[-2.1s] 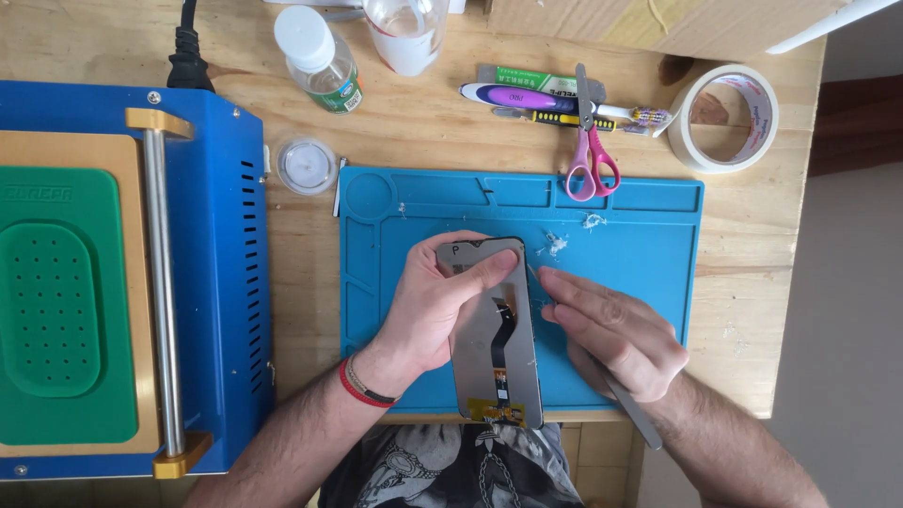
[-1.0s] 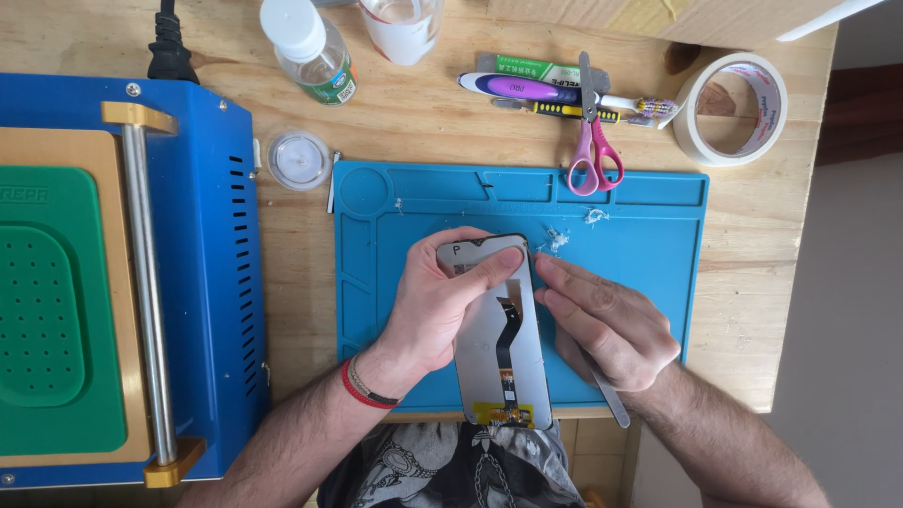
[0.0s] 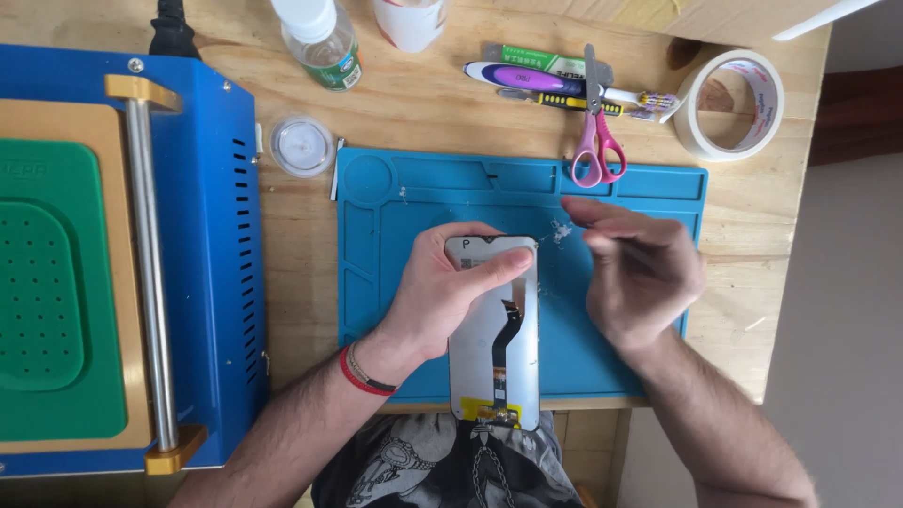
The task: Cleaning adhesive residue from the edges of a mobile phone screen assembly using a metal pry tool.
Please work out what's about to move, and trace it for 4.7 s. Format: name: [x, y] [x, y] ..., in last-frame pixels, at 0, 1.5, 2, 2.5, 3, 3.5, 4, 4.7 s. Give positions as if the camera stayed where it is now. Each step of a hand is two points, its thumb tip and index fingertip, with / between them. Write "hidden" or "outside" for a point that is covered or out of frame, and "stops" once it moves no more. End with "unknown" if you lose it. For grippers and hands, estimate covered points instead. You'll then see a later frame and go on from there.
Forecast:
metal scalpel-like pry tool: [652, 255] [638, 201] [626, 190] [632, 198] [632, 205] [654, 195] [646, 203] [640, 207]
left hand: [540, 264]/[518, 254] [553, 285]/[546, 281] [555, 290]/[546, 287] [548, 288]/[541, 282] [548, 284]/[543, 282] [539, 272]/[526, 267] [548, 279]/[540, 277] [550, 281]/[540, 281]
right hand: [584, 226]/[593, 230] [582, 245]/[588, 240] [573, 250]/[579, 239] [585, 239]/[590, 230] [576, 251]/[581, 244] [601, 237]/[604, 230] [588, 245]/[593, 235] [582, 252]/[586, 245]

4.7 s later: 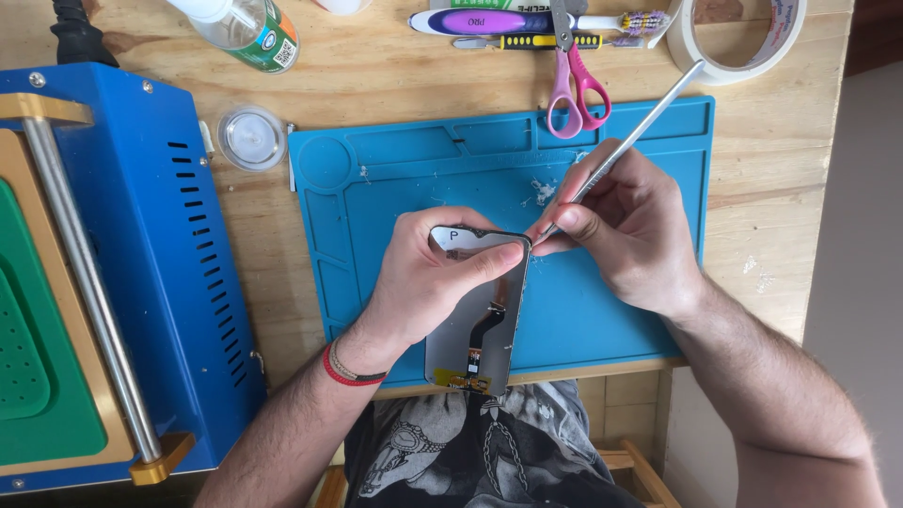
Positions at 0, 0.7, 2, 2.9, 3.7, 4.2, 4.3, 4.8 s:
metal scalpel-like pry tool: [618, 152] [619, 149] [600, 154] [571, 178] [613, 152] stops
left hand: [525, 249]/[518, 250] [525, 251]/[517, 249] [525, 259]/[517, 263] [513, 240]/[498, 250] [524, 248]/[510, 254] stops
right hand: [556, 214]/[563, 204] [562, 201]/[569, 192] [547, 221]/[557, 209] [526, 247]/[529, 238] [550, 214]/[558, 204] stops

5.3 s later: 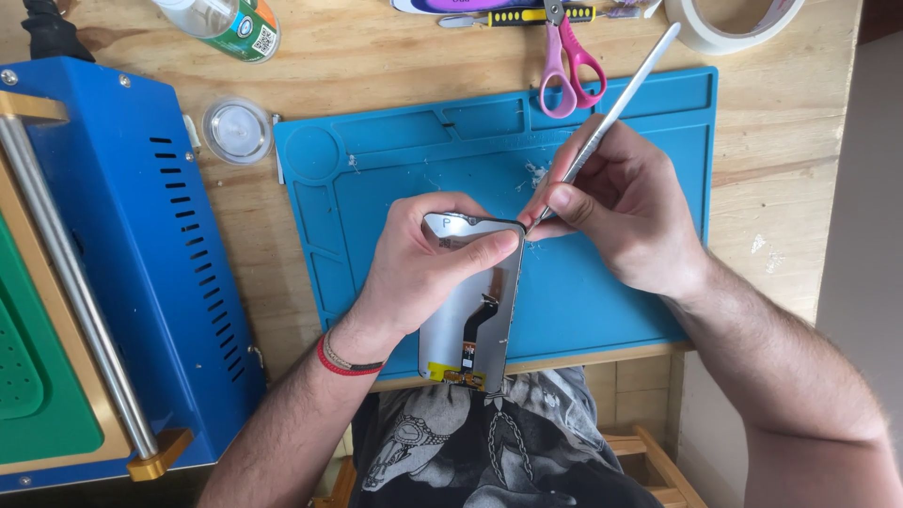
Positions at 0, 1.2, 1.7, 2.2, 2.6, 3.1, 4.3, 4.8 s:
metal scalpel-like pry tool: [602, 128] [615, 129] [607, 130] [595, 134] [593, 138] [556, 152] [675, 98] [682, 120]
left hand: [520, 238]/[504, 246] [516, 234]/[502, 236] [518, 239]/[504, 245] [524, 252]/[498, 260] [526, 258]/[505, 263] [520, 257]/[491, 262] [522, 253]/[503, 259] [515, 225]/[518, 234]
right hand: [547, 196]/[556, 183] [549, 194]/[561, 178] [544, 196]/[553, 183] [547, 205]/[552, 192] [545, 220]/[550, 211] [551, 235]/[544, 222] [587, 158]/[598, 142] [572, 176]/[583, 163]

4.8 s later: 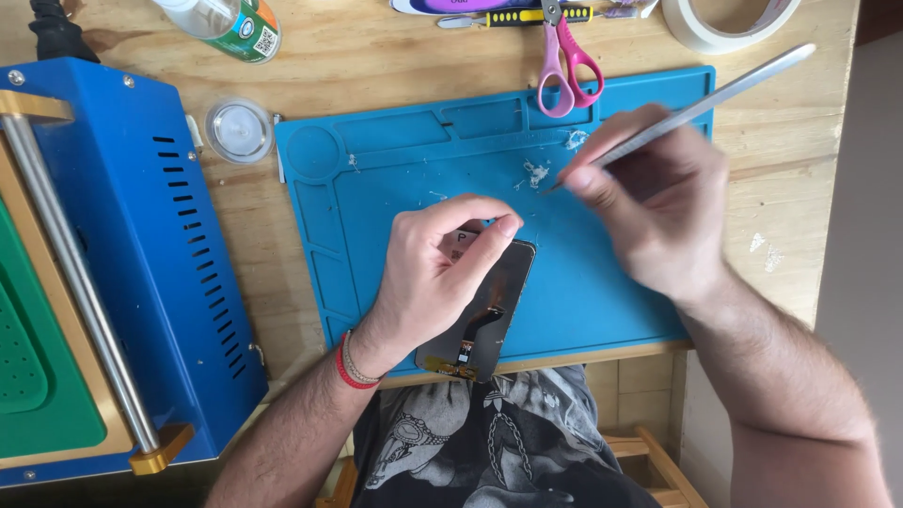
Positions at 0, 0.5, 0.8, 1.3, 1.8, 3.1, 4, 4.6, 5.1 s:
metal scalpel-like pry tool: [677, 119] [700, 115] [662, 122] [671, 159] [610, 153] [600, 145] [569, 168] [575, 163] [595, 155]
left hand: [513, 223]/[516, 232] [483, 206]/[504, 208] [487, 224]/[476, 225] [504, 242]/[489, 235] [491, 211]/[477, 212] [503, 217]/[487, 220] [501, 212]/[488, 217] [495, 208]/[480, 213] [492, 204]/[478, 212]
right hand: [569, 174]/[580, 161] [587, 150]/[603, 147] [575, 183]/[587, 163] [579, 214]/[584, 198] [543, 213]/[551, 194] [541, 210]/[554, 189] [523, 239]/[525, 222] [524, 232]/[534, 217] [531, 221]/[543, 207]

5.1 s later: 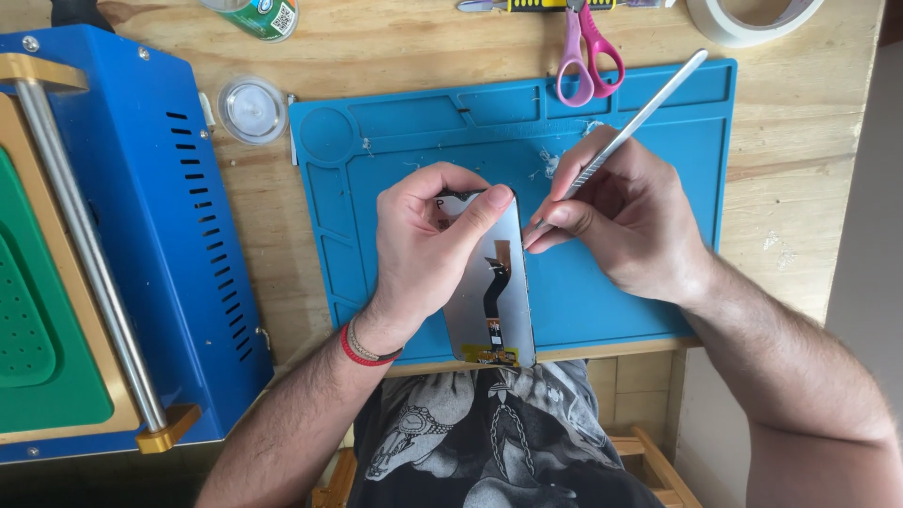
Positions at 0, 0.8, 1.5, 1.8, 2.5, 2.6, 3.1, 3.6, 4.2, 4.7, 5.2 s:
phone screen assembly: [484, 279] [475, 265] [484, 261] [493, 214] [480, 219] [481, 221] [477, 219] [485, 228] stops
metal scalpel-like pry tool: [615, 144] [651, 161] [589, 189] [619, 155] [662, 133] [678, 128] [673, 125] [652, 114] [677, 130] [666, 122] [671, 130]
left hand: [507, 192]/[492, 200] [468, 180]/[458, 195] [501, 201]/[468, 177] [517, 208]/[497, 176] [491, 192]/[484, 166] [490, 195]/[486, 164] [451, 178]/[467, 182] [513, 203]/[496, 167] [516, 196]/[491, 172] stops
right hand: [547, 210]/[559, 196] [587, 171]/[557, 154] [518, 232]/[526, 230] [547, 186]/[552, 196] [547, 199]/[571, 182] [571, 217]/[624, 206] [612, 146]/[591, 136] [579, 175]/[577, 162] [555, 190]/[582, 171] stops

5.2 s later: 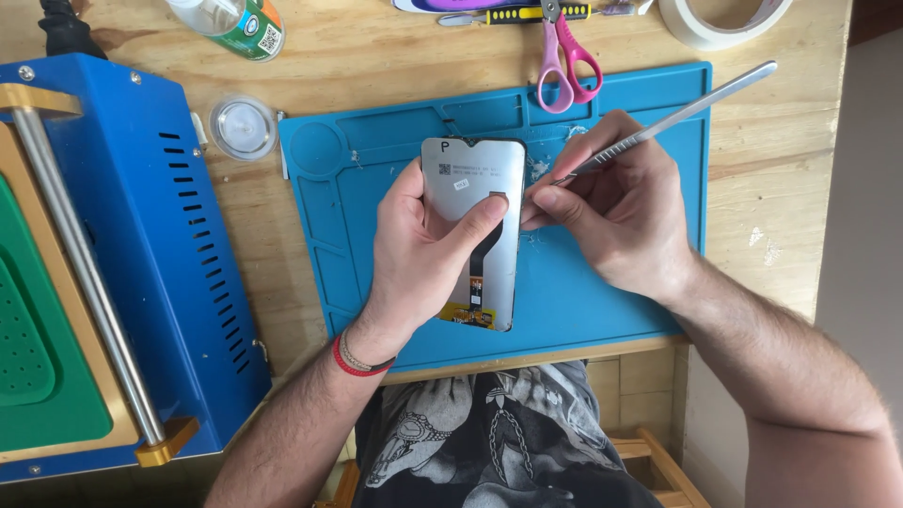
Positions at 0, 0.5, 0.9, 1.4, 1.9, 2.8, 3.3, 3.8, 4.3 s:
metal scalpel-like pry tool: [648, 133] [645, 137] [632, 148] [629, 144] [637, 144] [673, 104] [639, 137] [616, 144] [632, 144]
right hand: [538, 192]/[562, 175] [538, 194]/[565, 177] [528, 215]/[554, 197] [529, 211]/[554, 193] [533, 203]/[561, 184] [567, 171]/[590, 150] [534, 208]/[546, 193] [521, 227]/[537, 207] [525, 215]/[544, 202]

